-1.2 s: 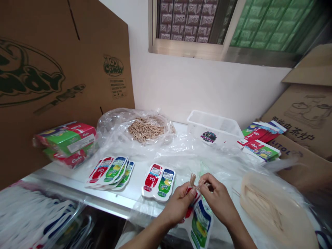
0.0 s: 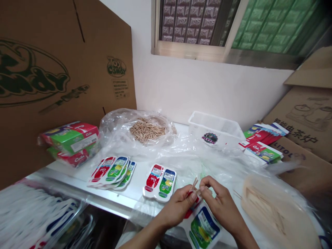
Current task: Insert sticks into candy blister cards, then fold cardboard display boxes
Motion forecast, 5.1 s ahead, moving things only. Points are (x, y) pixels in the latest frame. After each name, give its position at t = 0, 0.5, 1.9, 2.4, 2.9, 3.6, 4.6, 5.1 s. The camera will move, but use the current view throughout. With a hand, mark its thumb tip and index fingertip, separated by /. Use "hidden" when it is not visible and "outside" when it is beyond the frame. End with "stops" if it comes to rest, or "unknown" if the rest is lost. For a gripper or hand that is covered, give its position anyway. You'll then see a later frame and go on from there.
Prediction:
red and green bottle-print candy pouch: (201, 224) (199, 200) (114, 169) stops
red and green bottle-print candy pouch: (160, 182) (160, 182) (158, 181) (175, 194) (191, 210) (174, 180) (189, 215) (187, 218)
bunch of green sticks: hidden (206, 181) (206, 181) (206, 181) (206, 181) (206, 181) (203, 176) (206, 167)
left hand: (199, 194)/(202, 198) (197, 202)/(198, 196) (153, 172)/(151, 175) (181, 183)/(181, 185) (199, 199)/(196, 201) (177, 170)/(174, 171) (194, 198)/(191, 200) (194, 201)/(190, 205)
right hand: (201, 188)/(203, 194) (207, 175)/(204, 174) (172, 187)/(175, 184) (194, 189)/(194, 194) (213, 176)/(214, 180) (202, 166)/(206, 166) (203, 181)/(205, 180) (205, 170)/(205, 171)

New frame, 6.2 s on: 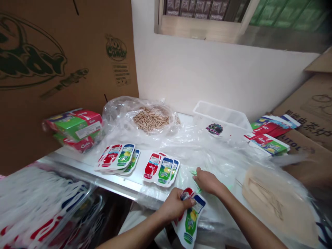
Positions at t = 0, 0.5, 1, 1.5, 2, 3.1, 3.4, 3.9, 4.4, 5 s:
red and green bottle-print candy pouch: (188, 216) (187, 218) (183, 223) (180, 220) (194, 160) (186, 177) (189, 176) (197, 185) (188, 196) (192, 199)
bunch of green sticks: (194, 174) (187, 180) (180, 171) (188, 174) (199, 173) (207, 172) (203, 175) (206, 181) (197, 170) (199, 171)
left hand: (198, 202)/(196, 206) (196, 205)/(195, 209) (194, 211)/(190, 217) (189, 204)/(187, 205) (196, 156)/(198, 156) (193, 172)/(189, 174) (191, 177)/(192, 176) (193, 187)/(196, 187) (196, 179)/(196, 185) (198, 179)/(198, 185)
right hand: (196, 176)/(198, 175) (191, 182)/(191, 181) (181, 176)/(183, 175) (189, 175)/(190, 175) (196, 175)/(193, 174) (204, 176)/(206, 183) (203, 182)/(205, 185) (206, 185)/(190, 166) (199, 171)/(197, 176) (200, 173)/(199, 173)

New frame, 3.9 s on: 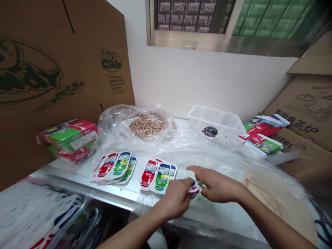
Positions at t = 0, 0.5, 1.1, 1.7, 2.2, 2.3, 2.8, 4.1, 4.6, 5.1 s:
red and green bottle-print candy pouch: (194, 190) (185, 202) (188, 205) (191, 209) (190, 210) (190, 210) (189, 210) (204, 194) (205, 197) (199, 185)
bunch of green sticks: (201, 185) (192, 175) (193, 176) (194, 177) (193, 178) (193, 178) (194, 179) hidden hidden hidden
left hand: (190, 193)/(193, 192) (192, 184)/(192, 190) (194, 184)/(194, 189) (195, 187)/(196, 191) (193, 188)/(194, 194) (194, 188)/(194, 194) (195, 190)/(193, 197) (208, 181)/(205, 187) (208, 183)/(204, 190) (203, 174)/(200, 182)
right hand: (203, 189)/(187, 170) (195, 175)/(194, 180) (196, 177)/(195, 178) (198, 179)/(197, 176) (198, 179)/(199, 181) (198, 179)/(197, 177) (201, 181)/(197, 171) (262, 189)/(268, 194) (254, 192)/(260, 190) unknown

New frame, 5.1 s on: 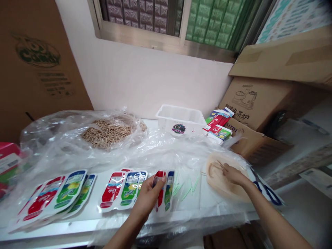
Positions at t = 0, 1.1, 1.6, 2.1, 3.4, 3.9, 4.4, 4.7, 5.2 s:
red and green bottle-print candy pouch: (164, 190) (185, 157) (164, 176) (156, 185) (162, 193) (160, 213) (158, 217) (161, 219) (160, 220)
bunch of tan sticks: hidden (195, 169) (176, 171) (162, 181) hidden (155, 178) (155, 179) (157, 180) (156, 181)
left hand: (167, 178)/(167, 186) (181, 155)/(185, 158) (163, 173)/(163, 182) (155, 184)/(154, 191) (162, 200)/(163, 197) (157, 188)/(159, 193) (158, 189)/(159, 195) (159, 190)/(163, 194) (159, 191)/(163, 194)

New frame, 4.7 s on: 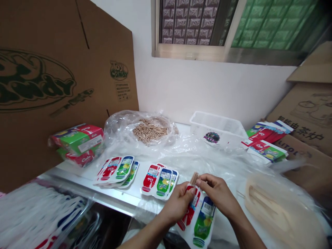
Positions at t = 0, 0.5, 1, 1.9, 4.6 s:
red and green bottle-print candy pouch: (198, 216) (197, 216) (198, 216) (198, 220) (111, 186)
left hand: (197, 188)/(198, 194) (197, 188)/(198, 194) (196, 190)/(198, 196) (196, 195)/(201, 201) (124, 172)/(114, 149)
right hand: (197, 181)/(195, 185) (199, 181)/(198, 179) (201, 182)/(203, 189) (199, 183)/(196, 179) (125, 174)/(130, 174)

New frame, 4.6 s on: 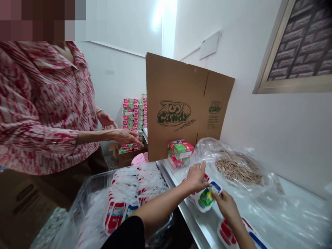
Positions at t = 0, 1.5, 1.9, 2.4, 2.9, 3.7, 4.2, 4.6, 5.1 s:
red and green bottle-print candy pouch: (204, 194) (207, 187) stops
red and green bottle-print candy pouch: (234, 235) (234, 235) (234, 230) (244, 239) outside outside outside outside outside
left hand: (213, 189)/(208, 164) (246, 203)/(244, 188) (237, 223)/(228, 212) (246, 219)/(243, 212) outside outside outside outside unknown
right hand: (213, 191)/(213, 195) outside outside outside outside unknown

